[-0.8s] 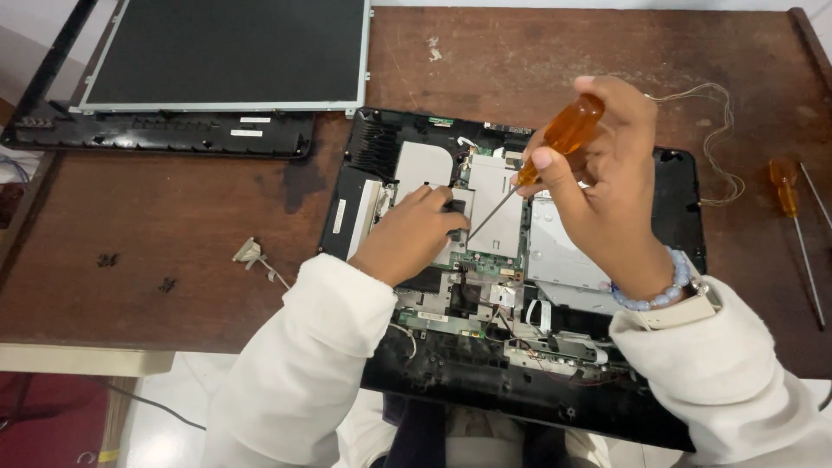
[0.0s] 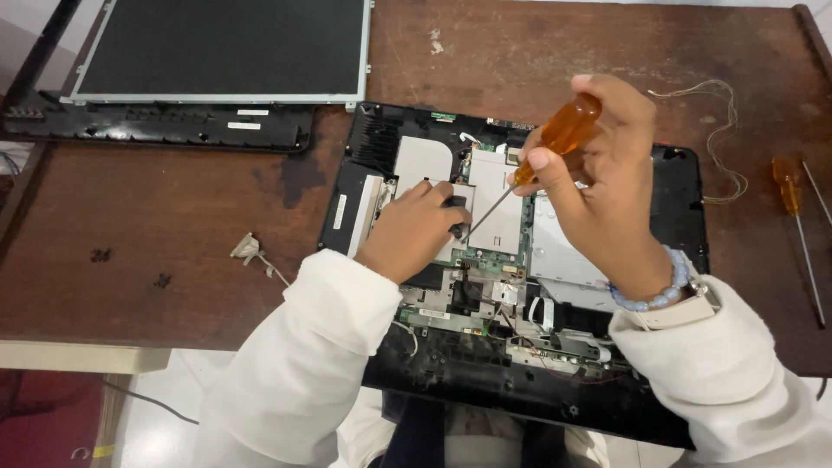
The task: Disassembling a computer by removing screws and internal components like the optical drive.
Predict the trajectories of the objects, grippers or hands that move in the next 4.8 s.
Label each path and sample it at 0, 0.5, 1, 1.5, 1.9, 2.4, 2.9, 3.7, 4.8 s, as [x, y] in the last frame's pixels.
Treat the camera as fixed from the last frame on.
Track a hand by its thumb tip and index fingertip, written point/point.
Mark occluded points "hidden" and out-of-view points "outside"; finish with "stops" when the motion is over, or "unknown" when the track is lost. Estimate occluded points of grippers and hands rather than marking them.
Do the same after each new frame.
orange-handled screwdriver: [526, 170] [531, 171] [535, 169] [535, 170] [522, 173] [524, 175] [527, 176] [506, 180] [503, 182]
left hand: [444, 236]/[463, 223] [445, 237]/[462, 226] [444, 235]/[463, 227] [444, 236]/[462, 229] [444, 232]/[463, 229] [438, 226]/[461, 230] [444, 230]/[463, 230] [508, 202]/[488, 220] [491, 209]/[486, 222]
right hand: [535, 150]/[578, 88] [542, 148]/[586, 89] [547, 146]/[591, 88] [547, 146]/[592, 87] [527, 156]/[570, 95] [530, 160]/[573, 103] [532, 159]/[579, 99] [493, 137]/[523, 124] [517, 167]/[544, 141]

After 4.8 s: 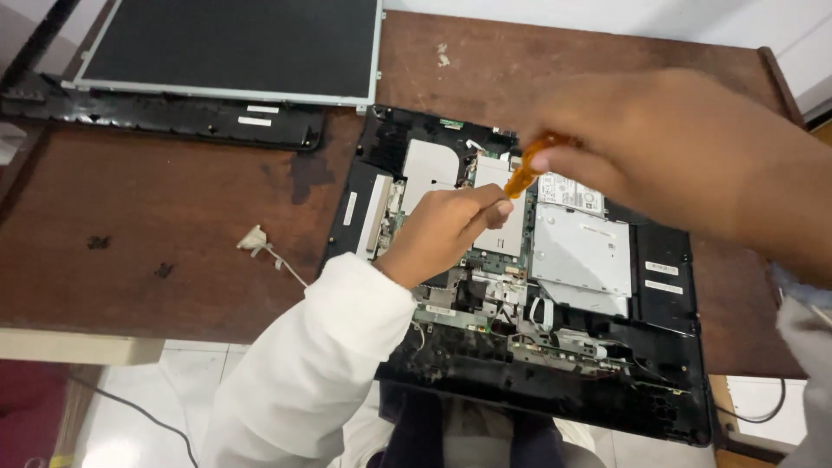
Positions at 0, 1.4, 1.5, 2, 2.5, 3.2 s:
orange-handled screwdriver: [519, 182] [511, 172] [513, 173] [496, 157] [486, 157] [491, 163]
left hand: [506, 207]/[496, 221] [500, 204]/[488, 224] [501, 203]/[490, 221] [484, 191]/[475, 193] [477, 192]/[462, 192] [479, 202]/[476, 205]
right hand: [536, 167]/[560, 146] [535, 149]/[557, 129] [551, 144]/[566, 120] [516, 124]/[530, 114] [513, 110]/[497, 106] [480, 126]/[555, 137]

